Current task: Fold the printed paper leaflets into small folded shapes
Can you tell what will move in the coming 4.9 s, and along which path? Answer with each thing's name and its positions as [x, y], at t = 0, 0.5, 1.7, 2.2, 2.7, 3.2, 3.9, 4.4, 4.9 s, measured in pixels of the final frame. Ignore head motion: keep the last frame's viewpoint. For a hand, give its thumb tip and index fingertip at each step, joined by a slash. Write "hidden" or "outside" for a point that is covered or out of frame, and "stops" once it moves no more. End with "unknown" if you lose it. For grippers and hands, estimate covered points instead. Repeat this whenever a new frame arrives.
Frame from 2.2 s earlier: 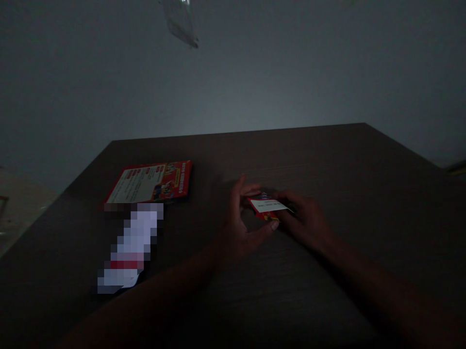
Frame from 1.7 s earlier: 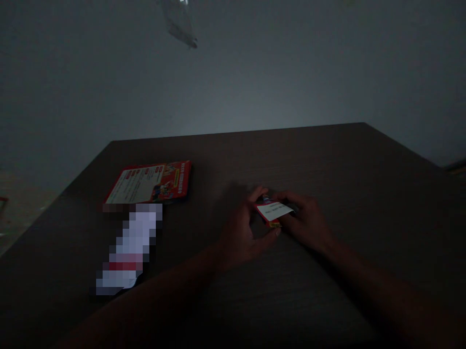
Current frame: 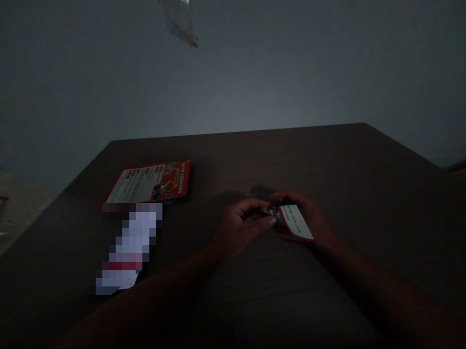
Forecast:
folded red and white leaflet: [290, 221] [288, 225] [258, 199] [262, 204] [269, 211] stops
left hand: [276, 221]/[271, 209] [277, 227]/[269, 212] [250, 199]/[240, 193] [266, 213]/[259, 192] [265, 209]/[268, 193] [263, 209]/[265, 207] stops
right hand: [272, 220]/[272, 203] [272, 220]/[270, 204] [285, 201]/[278, 197] [275, 208]/[274, 208] [273, 211]/[276, 216] [272, 208]/[274, 217] [272, 209]/[279, 220] [272, 208]/[277, 219] [273, 208]/[272, 216]

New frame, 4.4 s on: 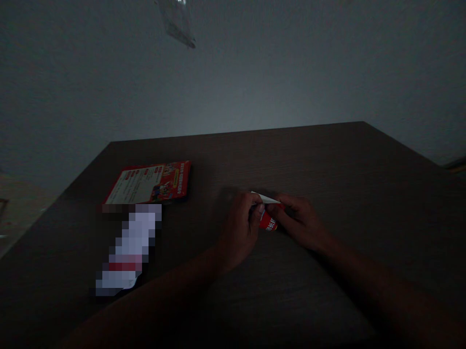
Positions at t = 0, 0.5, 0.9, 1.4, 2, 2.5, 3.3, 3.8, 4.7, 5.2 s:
folded red and white leaflet: [267, 210] [266, 211] [267, 212] [268, 211] [271, 212] [270, 206] [269, 208] [269, 208] [265, 199] [272, 208]
left hand: [261, 207]/[264, 207] [262, 208]/[265, 207] [263, 209]/[266, 208] [263, 209]/[266, 207] [262, 208]/[264, 208] [261, 206]/[256, 201] [271, 218]/[269, 196] [268, 215]/[267, 195] [262, 212]/[264, 194] [257, 213]/[271, 206]
right hand: [270, 207]/[275, 218] [271, 207]/[270, 215] [273, 206]/[276, 217] [271, 204]/[269, 212] [278, 201]/[279, 213] [278, 198]/[275, 208] [276, 201]/[270, 208] [280, 198]/[279, 213] [271, 216]/[261, 210] [278, 200]/[277, 196]

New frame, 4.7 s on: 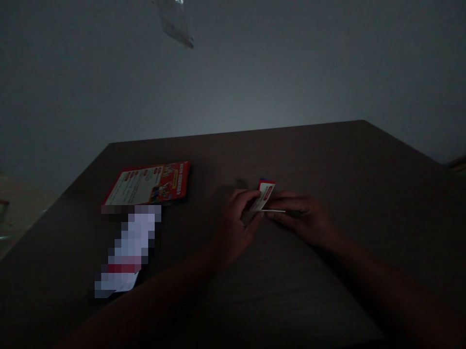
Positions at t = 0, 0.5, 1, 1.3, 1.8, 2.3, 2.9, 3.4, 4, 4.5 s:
folded red and white leaflet: [264, 199] [272, 208] [270, 216] [270, 216] [268, 215] [267, 214] [268, 213] [268, 212] [267, 211] [271, 208]
left hand: [262, 213]/[264, 194] [256, 213]/[271, 206] [261, 209]/[265, 204] [261, 208]/[265, 206] [261, 209]/[264, 207] [261, 205]/[263, 205] [262, 207]/[264, 205] [263, 206]/[264, 204] [262, 206]/[265, 203] [278, 227]/[273, 197]
right hand: [271, 216]/[261, 211] [278, 199]/[277, 196] [272, 209]/[270, 204] [272, 209]/[268, 206] [269, 208]/[267, 204] [267, 207]/[263, 202] [267, 207]/[262, 201] [268, 206]/[263, 209] [267, 205]/[263, 212] [275, 203]/[273, 194]

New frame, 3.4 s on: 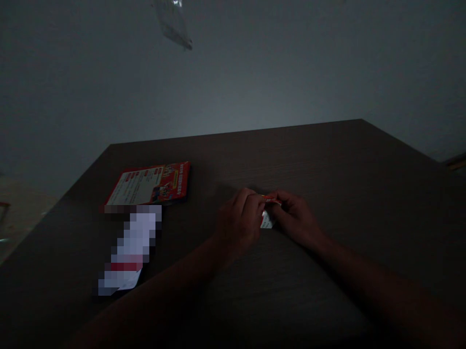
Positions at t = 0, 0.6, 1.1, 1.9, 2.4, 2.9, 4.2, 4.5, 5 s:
folded red and white leaflet: [267, 211] [266, 210] [270, 207] [267, 210] [259, 207] [254, 206] [260, 212] [260, 213] [261, 209]
left hand: [262, 205]/[264, 203] [261, 205]/[264, 202] [277, 226]/[272, 197] [273, 226]/[266, 205] [269, 212]/[263, 204] [264, 206]/[259, 205] [281, 236]/[260, 191] [282, 233]/[260, 195] [271, 213]/[253, 183]
right hand: [268, 205]/[262, 208] [267, 204]/[263, 211] [274, 202]/[273, 194] [276, 198]/[276, 201] [276, 199]/[273, 210] [276, 215]/[267, 207] [280, 217]/[289, 230] [279, 216]/[289, 235] [282, 208]/[293, 234]

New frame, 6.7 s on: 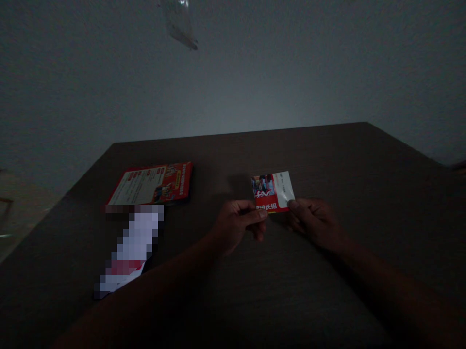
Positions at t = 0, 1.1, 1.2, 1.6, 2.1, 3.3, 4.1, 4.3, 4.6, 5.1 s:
folded red and white leaflet: [272, 192] [270, 196] [269, 196] [269, 197] [268, 197] [276, 213] [271, 228] [266, 238] [256, 247] [263, 242]
left hand: [270, 212]/[266, 218] [268, 204]/[272, 212] [268, 202]/[273, 215] [262, 199]/[273, 210] unknown
right hand: [289, 202]/[297, 227] [287, 206]/[297, 229] [287, 205]/[297, 230] [286, 205]/[296, 230] [285, 207]/[296, 230] [296, 210]/[313, 234] [291, 225]/[308, 245] [281, 237]/[304, 247] [273, 250]/[291, 256] [281, 246]/[304, 253]

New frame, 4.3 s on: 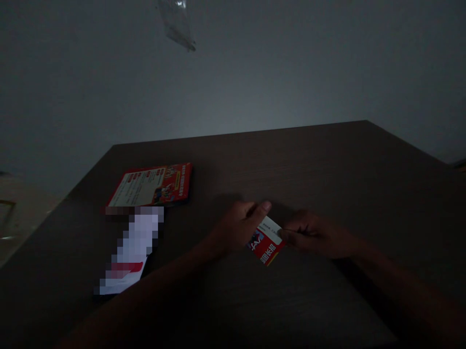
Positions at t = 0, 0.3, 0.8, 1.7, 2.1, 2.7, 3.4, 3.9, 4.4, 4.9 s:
folded red and white leaflet: [266, 239] [256, 248] [263, 243] [264, 229] [266, 232] [267, 219] [262, 218] [261, 216] [268, 213] [272, 219]
left hand: [272, 206]/[260, 226] [264, 196]/[250, 226] [283, 225]/[267, 230] [260, 199]/[257, 207] [265, 203]/[256, 222] [257, 197]/[259, 221] [263, 204]/[259, 225] [266, 208]/[262, 220] [272, 227]/[268, 202] [279, 240]/[275, 229]
right hand: [281, 237]/[304, 248] [273, 251]/[291, 257] [280, 248]/[304, 254] [285, 231]/[309, 245] [285, 229]/[307, 245] [288, 219]/[304, 242] [282, 221]/[296, 244] [281, 215]/[287, 237] [280, 201]/[283, 215] [280, 207]/[286, 224]

